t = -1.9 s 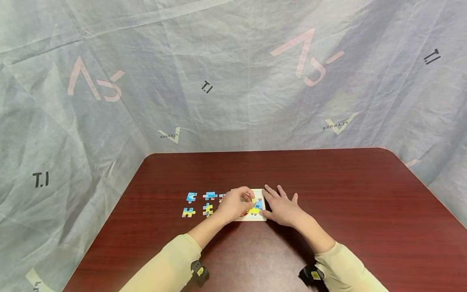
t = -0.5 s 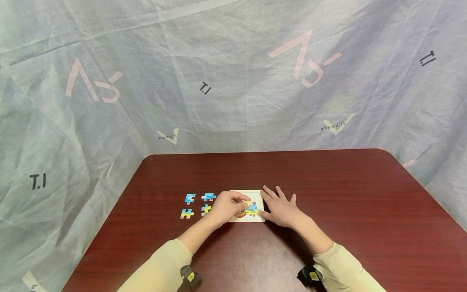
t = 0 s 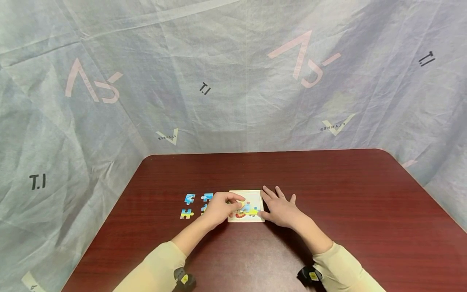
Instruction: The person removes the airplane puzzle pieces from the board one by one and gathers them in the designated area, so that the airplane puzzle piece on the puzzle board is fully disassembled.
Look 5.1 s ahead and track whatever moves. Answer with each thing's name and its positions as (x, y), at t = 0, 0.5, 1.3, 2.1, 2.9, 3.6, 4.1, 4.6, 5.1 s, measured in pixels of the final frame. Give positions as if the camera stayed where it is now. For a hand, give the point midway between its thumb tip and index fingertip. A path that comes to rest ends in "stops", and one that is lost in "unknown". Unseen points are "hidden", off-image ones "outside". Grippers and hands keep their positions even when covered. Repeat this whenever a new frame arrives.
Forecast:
blue and yellow puzzle piece: (245, 207) (239, 207) (229, 210) (223, 211) (223, 213) (223, 213) (223, 213) hidden hidden
left hand: (246, 203) (239, 203) (229, 206) (224, 207) (223, 209) (224, 208) (227, 208) (233, 209) (239, 211)

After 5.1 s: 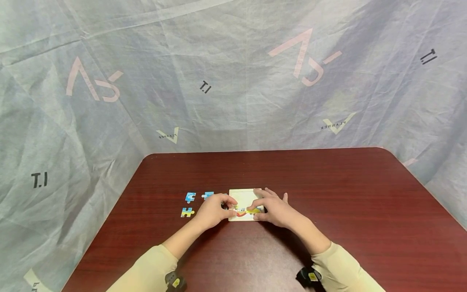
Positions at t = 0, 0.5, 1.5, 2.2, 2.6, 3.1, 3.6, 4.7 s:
red and white corner puzzle piece: (238, 213) (238, 213) (237, 212) (238, 212) (237, 212) (233, 212) (225, 213) (208, 217)
left hand: (239, 210) (240, 211) (240, 211) (241, 208) (241, 207) (236, 206) (229, 208) (213, 212)

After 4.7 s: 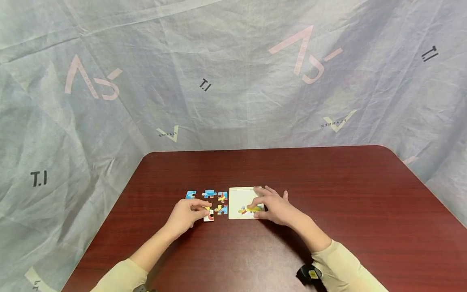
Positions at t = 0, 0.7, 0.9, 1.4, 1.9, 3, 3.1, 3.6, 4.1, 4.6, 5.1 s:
red and white corner puzzle piece: (209, 216) (200, 220) (196, 220) (190, 221) (186, 222) stops
left hand: (213, 210) (205, 213) (201, 214) (195, 215) (190, 216) (192, 211) (193, 211) (201, 213) (210, 212) (220, 211) (228, 210)
right hand: (256, 214) (256, 214) (256, 214) (256, 213) (256, 214) (257, 211) (256, 210) (262, 200) (261, 200) unknown

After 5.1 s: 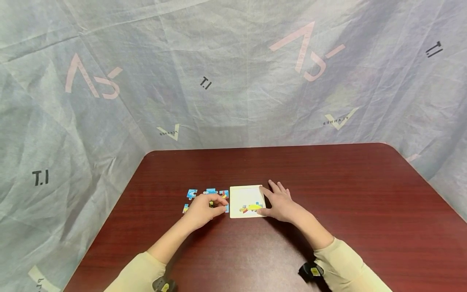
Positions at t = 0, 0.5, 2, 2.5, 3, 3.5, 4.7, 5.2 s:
left hand: (229, 208) (235, 208) (247, 209) (248, 211) (248, 212) (249, 212) (249, 209) (249, 207)

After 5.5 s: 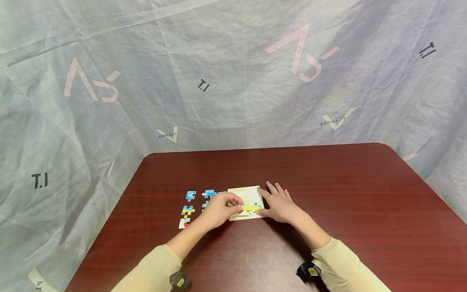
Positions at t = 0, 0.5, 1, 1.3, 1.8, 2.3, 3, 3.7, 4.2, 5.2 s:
yellow and white edge puzzle piece: (245, 210) (240, 212) (234, 212) (230, 212) (221, 214) (215, 217) (209, 219) (206, 221) stops
left hand: (245, 208) (240, 209) (234, 209) (230, 210) (222, 211) (216, 214) (210, 217) (207, 218) (209, 216) (220, 214)

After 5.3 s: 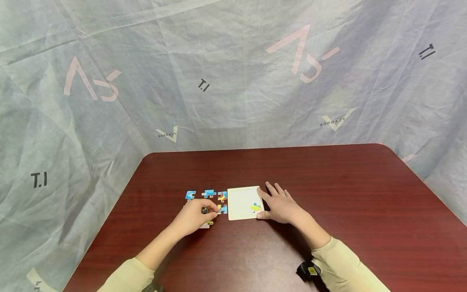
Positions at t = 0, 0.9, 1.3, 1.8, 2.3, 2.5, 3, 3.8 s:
left hand: (220, 214) (231, 212) (237, 210) (242, 210) (247, 209) (249, 210) (253, 211) (256, 211)

